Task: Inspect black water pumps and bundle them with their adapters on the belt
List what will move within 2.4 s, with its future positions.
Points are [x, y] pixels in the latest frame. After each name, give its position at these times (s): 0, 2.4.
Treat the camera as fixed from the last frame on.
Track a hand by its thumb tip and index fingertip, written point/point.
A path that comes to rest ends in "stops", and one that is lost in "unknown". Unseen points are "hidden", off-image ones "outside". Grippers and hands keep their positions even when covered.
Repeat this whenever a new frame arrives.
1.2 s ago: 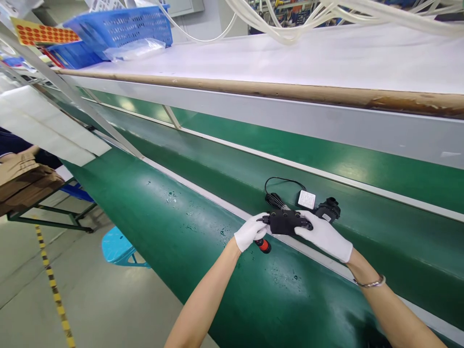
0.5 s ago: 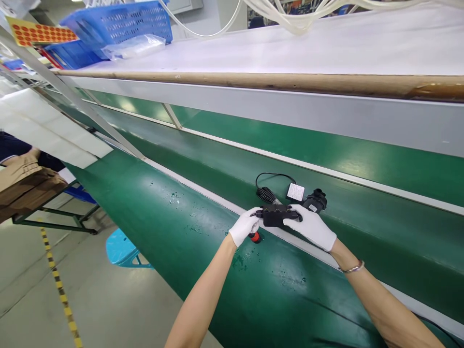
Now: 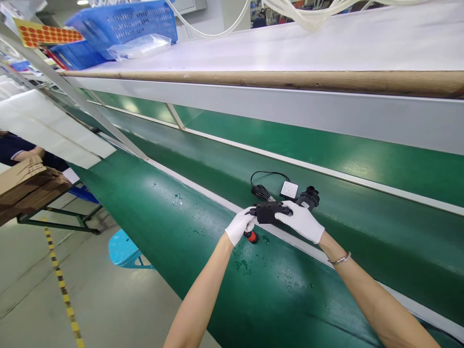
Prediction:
black water pump with cable and adapter: [286, 205] [267, 180]
left hand: [256, 214]/[260, 213] [278, 173]/[267, 165]
right hand: [275, 213]/[276, 207] outside

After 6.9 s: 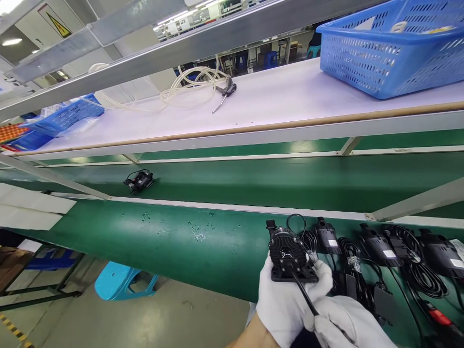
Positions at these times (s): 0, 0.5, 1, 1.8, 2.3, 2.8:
black water pump with cable and adapter: [289, 255] [285, 261] [308, 275] [308, 276] [333, 300] [316, 245]
left hand: [283, 251]/[299, 250] [260, 228]/[303, 249] [306, 302]/[282, 247] [309, 295]/[279, 255] unknown

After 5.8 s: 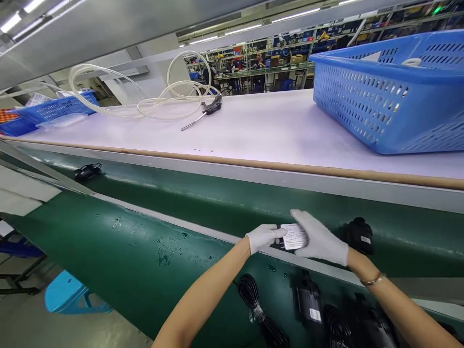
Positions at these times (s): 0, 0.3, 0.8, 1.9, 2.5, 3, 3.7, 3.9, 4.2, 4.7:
black water pump with cable and adapter: [359, 236] [347, 233] [335, 230] [292, 226] [275, 222] [249, 220] [240, 215] [238, 213] [233, 212] [223, 210]
left hand: [290, 230]/[287, 234] [249, 243]/[249, 235] outside [269, 267]/[264, 247] [224, 247]/[230, 241] [215, 239]/[222, 231] [206, 229]/[211, 213] [205, 228]/[212, 220] [203, 232]/[209, 219] [196, 227]/[202, 215]
right hand: [301, 240]/[295, 212] [304, 221]/[321, 214] [299, 221]/[312, 216] [256, 218]/[250, 214] [257, 219]/[249, 216] [217, 217]/[218, 209] [221, 224]/[220, 216] [226, 222]/[218, 215] [216, 232]/[214, 210] [207, 224]/[205, 214]

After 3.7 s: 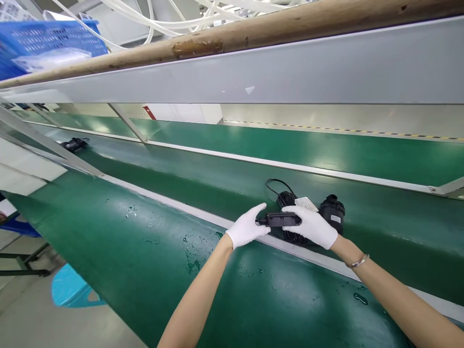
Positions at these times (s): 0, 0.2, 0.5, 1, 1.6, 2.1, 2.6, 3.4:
black water pump with cable and adapter: [326, 215] [320, 212] [309, 208] [292, 205] [276, 199] [262, 196] [242, 192] [227, 194]
left hand: [270, 232]/[267, 207] [269, 229]/[269, 217] [260, 234]/[263, 215] [247, 225]/[252, 208] [232, 220]/[238, 205] [216, 214]/[218, 211] [189, 193]/[205, 194] [210, 180]/[206, 178]
right hand: [284, 224]/[280, 213] [289, 221]/[277, 211] [277, 235]/[272, 203] [265, 223]/[260, 208] [248, 217]/[244, 203] [246, 211]/[244, 201] [226, 197]/[237, 186] [254, 235]/[248, 231]

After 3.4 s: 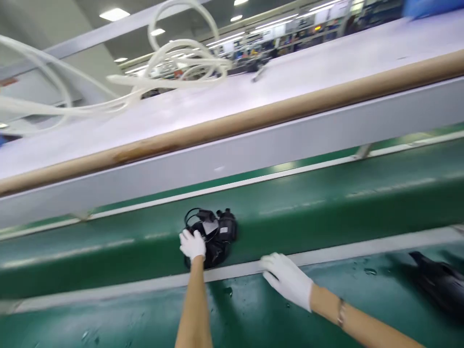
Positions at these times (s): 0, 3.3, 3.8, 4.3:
black water pump with cable and adapter: [439, 286] hidden hidden outside
right hand: [266, 273]/[258, 270] outside outside outside

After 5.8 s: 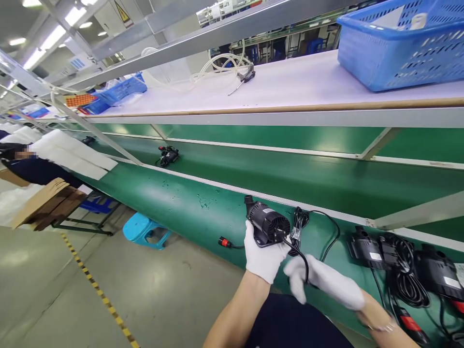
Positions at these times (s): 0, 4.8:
black water pump with cable and adapter: [268, 222] [315, 243]
left hand: [252, 218]/[268, 217] [306, 237]/[325, 242]

